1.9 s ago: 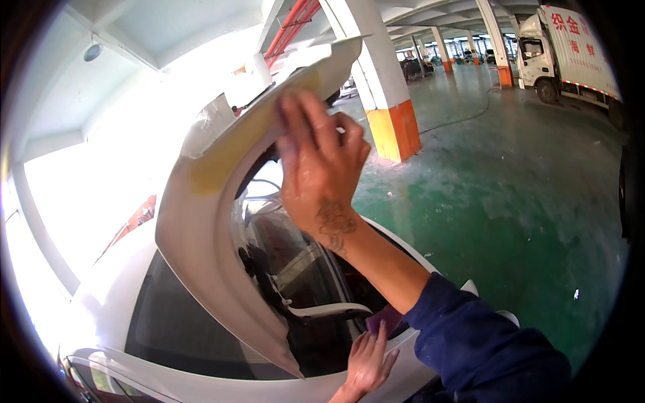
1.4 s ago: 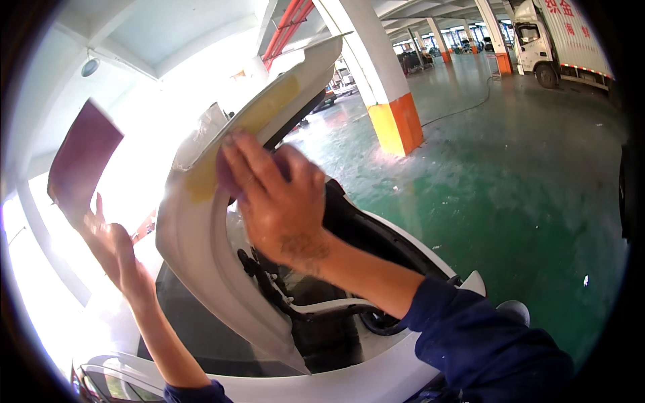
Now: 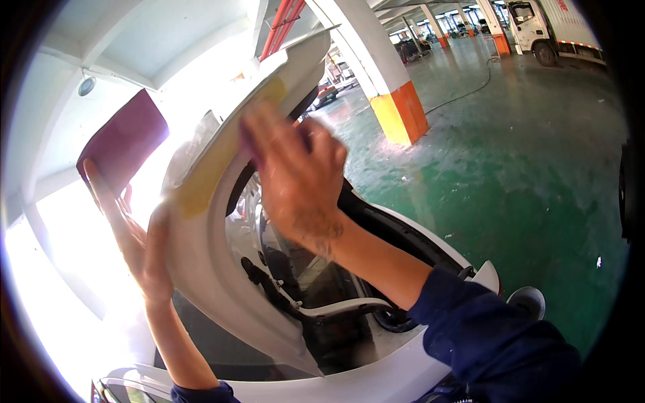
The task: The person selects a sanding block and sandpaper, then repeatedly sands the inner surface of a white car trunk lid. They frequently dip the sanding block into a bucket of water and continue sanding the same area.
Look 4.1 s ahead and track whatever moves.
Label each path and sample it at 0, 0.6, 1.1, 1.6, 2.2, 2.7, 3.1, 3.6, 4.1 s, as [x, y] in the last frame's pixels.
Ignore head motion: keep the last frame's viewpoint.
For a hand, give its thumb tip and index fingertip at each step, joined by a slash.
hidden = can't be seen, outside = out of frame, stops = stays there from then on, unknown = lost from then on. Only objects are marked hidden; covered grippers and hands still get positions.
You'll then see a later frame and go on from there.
folded purple sandpaper (sanding pad): [264, 141] [272, 132] [267, 131] [266, 131] [234, 177] [236, 171] [262, 135] [241, 166] [245, 165]
right hand: [259, 172]/[243, 130] [261, 162]/[252, 119] [261, 161]/[250, 116] [263, 154]/[257, 120] [241, 188]/[229, 144] [246, 175]/[238, 129] [258, 167]/[246, 120] [248, 175]/[234, 130] [256, 169]/[246, 121]

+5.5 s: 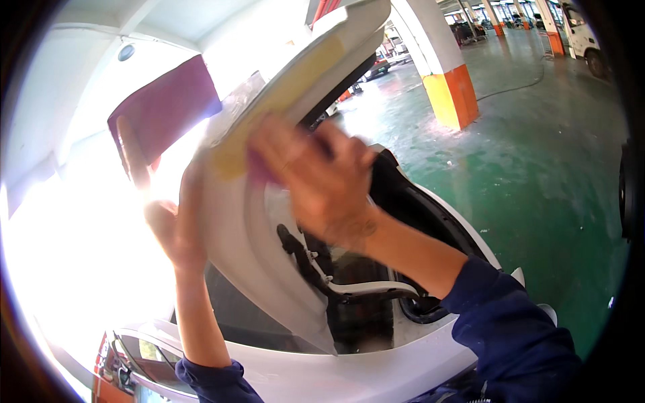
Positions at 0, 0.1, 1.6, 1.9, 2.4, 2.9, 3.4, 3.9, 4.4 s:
folded purple sandpaper (sanding pad): [277, 159] [285, 147] [566, 264] [547, 329] [547, 322] [547, 316] [392, 130] [294, 133] [295, 130]
purple sandpaper sheet: [166, 109] [171, 108] hidden [453, 270] [445, 281] [439, 291] [475, 280] [479, 285] [472, 283]
right hand: [284, 180]/[261, 148] [281, 184]/[258, 153] [566, 254]/[560, 252] [550, 319]/[549, 318] [519, 339]/[520, 332] [541, 315]/[539, 314] [416, 140]/[377, 134] [311, 149]/[268, 140] [303, 149]/[265, 141]

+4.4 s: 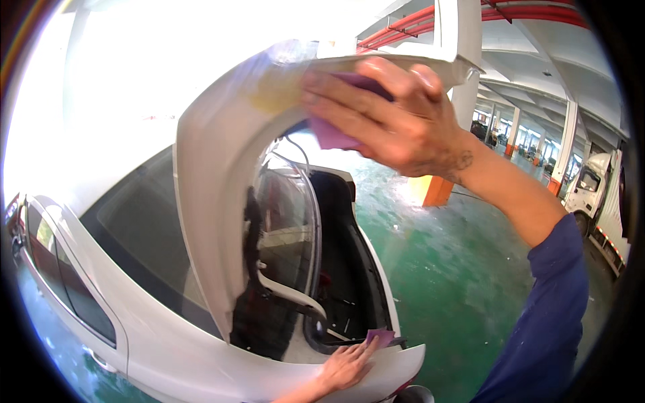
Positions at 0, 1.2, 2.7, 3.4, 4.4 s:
folded purple sandpaper (sanding pad): [343, 111] [348, 113] [301, 134] [313, 114] [373, 126]
left hand: [373, 375]/[374, 346] [372, 369]/[369, 341] [324, 363]/[330, 346] [319, 364]/[326, 351] [315, 366]/[322, 354]
right hand: [334, 132]/[312, 100] [342, 125]/[312, 101] [307, 149]/[313, 95] [301, 139]/[314, 89] [358, 138]/[380, 92]

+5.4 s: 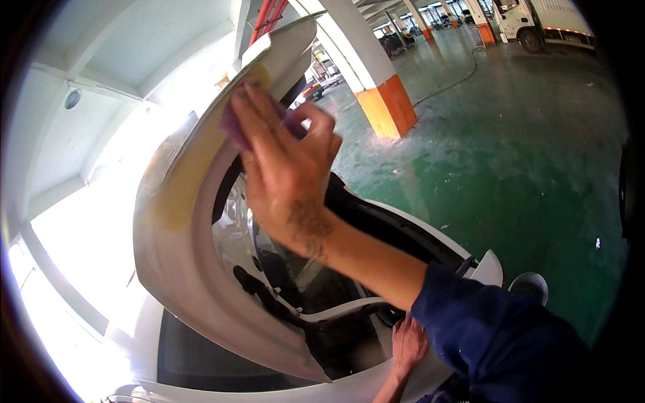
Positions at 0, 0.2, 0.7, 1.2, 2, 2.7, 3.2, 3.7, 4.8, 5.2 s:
folded purple sandpaper (sanding pad): [252, 123] [253, 138] [236, 157] [238, 149] [244, 154] [251, 127] [239, 143] [276, 126] [231, 161] [232, 147]
right hand: [247, 155]/[231, 107] [250, 163]/[232, 116] [242, 173]/[221, 124] [251, 160]/[237, 104] [254, 171]/[230, 123] [254, 151]/[237, 108] [248, 153]/[232, 111] [279, 139]/[261, 95] [246, 162]/[220, 123] [241, 154]/[229, 121]

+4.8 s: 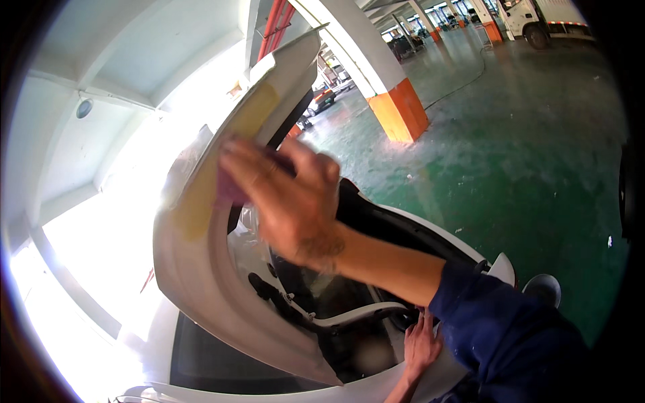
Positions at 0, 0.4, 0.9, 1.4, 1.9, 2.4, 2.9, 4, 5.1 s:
folded purple sandpaper (sanding pad): [244, 179] [245, 166] [273, 135] [472, 216] [543, 241] [559, 261] [536, 300] [545, 245] [300, 105]
purple sandpaper sheet: [423, 313] [419, 312] [413, 309] [437, 286] [546, 262] [558, 281] [532, 315] [529, 279] [429, 297]
left hand: [437, 342]/[429, 325] [436, 341]/[428, 324] [435, 339]/[426, 322] [437, 308]/[421, 294] [541, 260]/[536, 267] [552, 269]/[548, 278] [521, 311]/[526, 318] [544, 297]/[538, 298] [448, 317]/[428, 302]
right hand: [257, 179]/[232, 145] [253, 172]/[241, 142] [278, 157]/[259, 119] [482, 190]/[458, 193] [546, 238]/[542, 240] [562, 262]/[562, 243] [544, 304]/[537, 293] [532, 240]/[530, 237] [318, 119]/[280, 121]

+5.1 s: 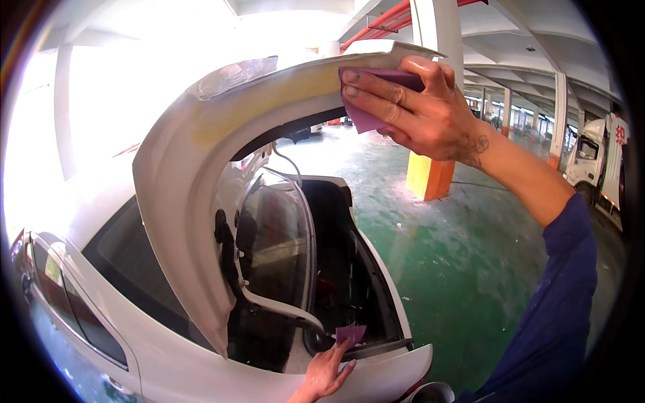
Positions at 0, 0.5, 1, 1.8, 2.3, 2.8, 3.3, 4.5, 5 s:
folded purple sandpaper (sanding pad): [375, 99] [368, 96] [319, 101] [326, 104] [341, 108] [328, 116] [297, 127] [324, 108] [248, 190]
purple sandpaper sheet: [350, 335] [358, 334] [363, 327] [258, 248] [265, 249] [263, 254] [262, 258] [263, 254] hidden
left hand: [353, 363]/[345, 339] [368, 362]/[358, 338] [353, 349]/[362, 331] [253, 287]/[264, 259] [254, 289]/[261, 256] [258, 299]/[262, 260] [260, 301]/[262, 260] [263, 302]/[262, 264] [268, 300]/[267, 270]
right hand: [378, 122]/[350, 98] [373, 117]/[339, 93] [349, 121]/[315, 100] [320, 125]/[300, 98] [350, 129]/[320, 101] [278, 149]/[293, 94] [283, 150]/[294, 101] [282, 137]/[306, 89] [235, 219]/[255, 141]

